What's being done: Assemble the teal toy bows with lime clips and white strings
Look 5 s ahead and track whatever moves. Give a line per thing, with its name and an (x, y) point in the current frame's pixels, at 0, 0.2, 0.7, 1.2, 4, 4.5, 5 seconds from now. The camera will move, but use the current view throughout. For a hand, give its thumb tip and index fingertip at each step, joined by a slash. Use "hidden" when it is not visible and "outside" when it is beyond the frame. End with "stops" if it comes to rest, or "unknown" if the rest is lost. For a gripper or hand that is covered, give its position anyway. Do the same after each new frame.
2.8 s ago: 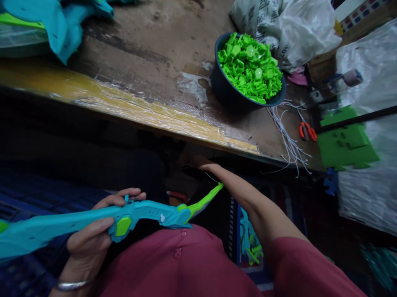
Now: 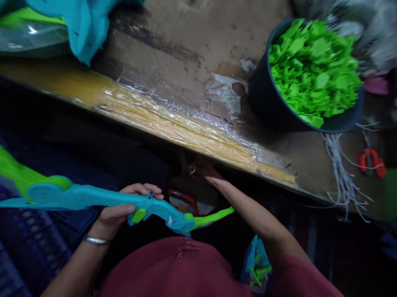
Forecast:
teal and lime toy bow: (141, 208) (144, 221) (145, 279) (174, 259) hidden hidden (219, 252)
looped white string: (192, 170) (205, 186) (257, 240) (231, 223) hidden hidden hidden
white bow string: hidden hidden hidden hidden hidden outside (263, 219)
left hand: (131, 209)/(146, 193) (141, 220)/(160, 203) (130, 290)/(152, 264) (171, 265)/(192, 244) unknown
right hand: (189, 164)/(187, 166) (198, 186)/(197, 186) (253, 241)/(246, 230) (230, 225)/(223, 215) (349, 142)/(352, 140) (383, 156)/(390, 155) (282, 252)/(273, 249)

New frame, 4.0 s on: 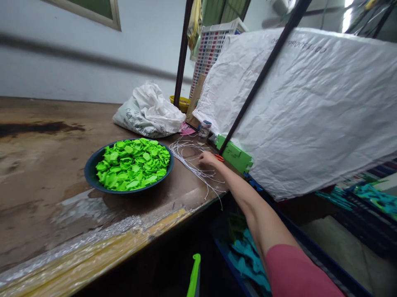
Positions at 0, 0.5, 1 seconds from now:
white bow string: hidden (204, 152) outside
right hand: (196, 162)/(198, 159) (206, 160)/(209, 157) outside

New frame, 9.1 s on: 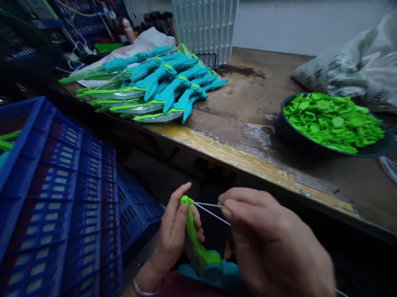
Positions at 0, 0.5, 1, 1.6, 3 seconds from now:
teal and lime toy bow: (208, 266) (206, 264) (214, 274) (212, 271) (216, 279)
white bow string: (212, 210) (307, 271) (325, 287) (307, 273) (313, 282)
left hand: (186, 208)/(192, 191) (194, 215)/(195, 218) (196, 218)/(201, 225) (198, 215)/(197, 224) (194, 215)/(195, 227)
right hand: (217, 210)/(209, 219) (209, 220)/(202, 228) (196, 220)/(208, 225) (207, 219)/(204, 232) (204, 224)/(203, 231)

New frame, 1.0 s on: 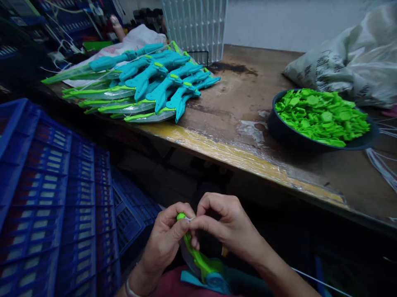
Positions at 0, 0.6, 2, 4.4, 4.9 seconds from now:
white bow string: (313, 279) (297, 266) (302, 274) hidden hidden
right hand: (189, 219)/(202, 224) (200, 217)/(197, 231) (198, 223)/(197, 230) unknown

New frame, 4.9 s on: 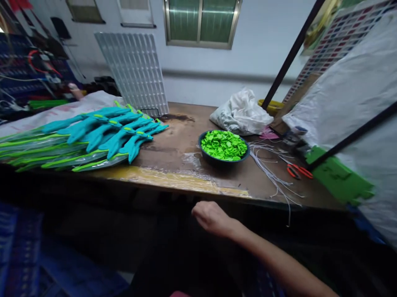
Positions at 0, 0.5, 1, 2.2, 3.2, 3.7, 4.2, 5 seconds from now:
teal and lime toy bow: hidden (152, 163) (161, 190) (158, 229) (154, 231) (157, 232) (157, 232) (158, 237)
right hand: (197, 212)/(196, 215) (205, 147)/(207, 147) (202, 149)/(205, 150) unknown

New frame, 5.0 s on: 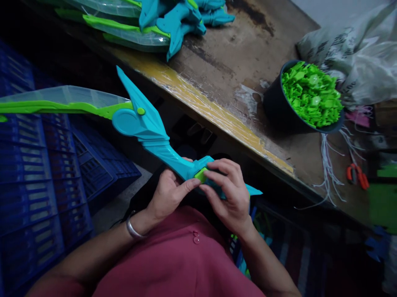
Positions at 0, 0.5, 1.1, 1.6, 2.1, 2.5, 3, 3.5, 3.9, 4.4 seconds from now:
teal and lime toy bow: (196, 170) (201, 178) (193, 183) (188, 174) (188, 179) (191, 184) (192, 181) (194, 180) (196, 179) (198, 181)
lime plastic clip: (201, 175) (204, 183) hidden hidden hidden hidden hidden hidden hidden hidden
lime plastic clip: hidden hidden hidden hidden (202, 184) (196, 191) (202, 187) stops
left hand: (200, 179)/(192, 163) (201, 191)/(194, 176) (187, 165)/(188, 172) (188, 162)/(189, 157) (189, 172)/(190, 165) (195, 179)/(195, 171) (193, 174)/(194, 166) (193, 174)/(195, 166) (195, 179)/(195, 167) (200, 192)/(199, 172)
right hand: (204, 184)/(205, 172) (199, 185)/(207, 172) (272, 127)/(266, 128) (295, 95)/(292, 98) (209, 182)/(206, 178) (202, 188)/(197, 187) (210, 188)/(205, 184) (200, 198)/(198, 188) (195, 198)/(196, 194) (198, 203)/(197, 198)

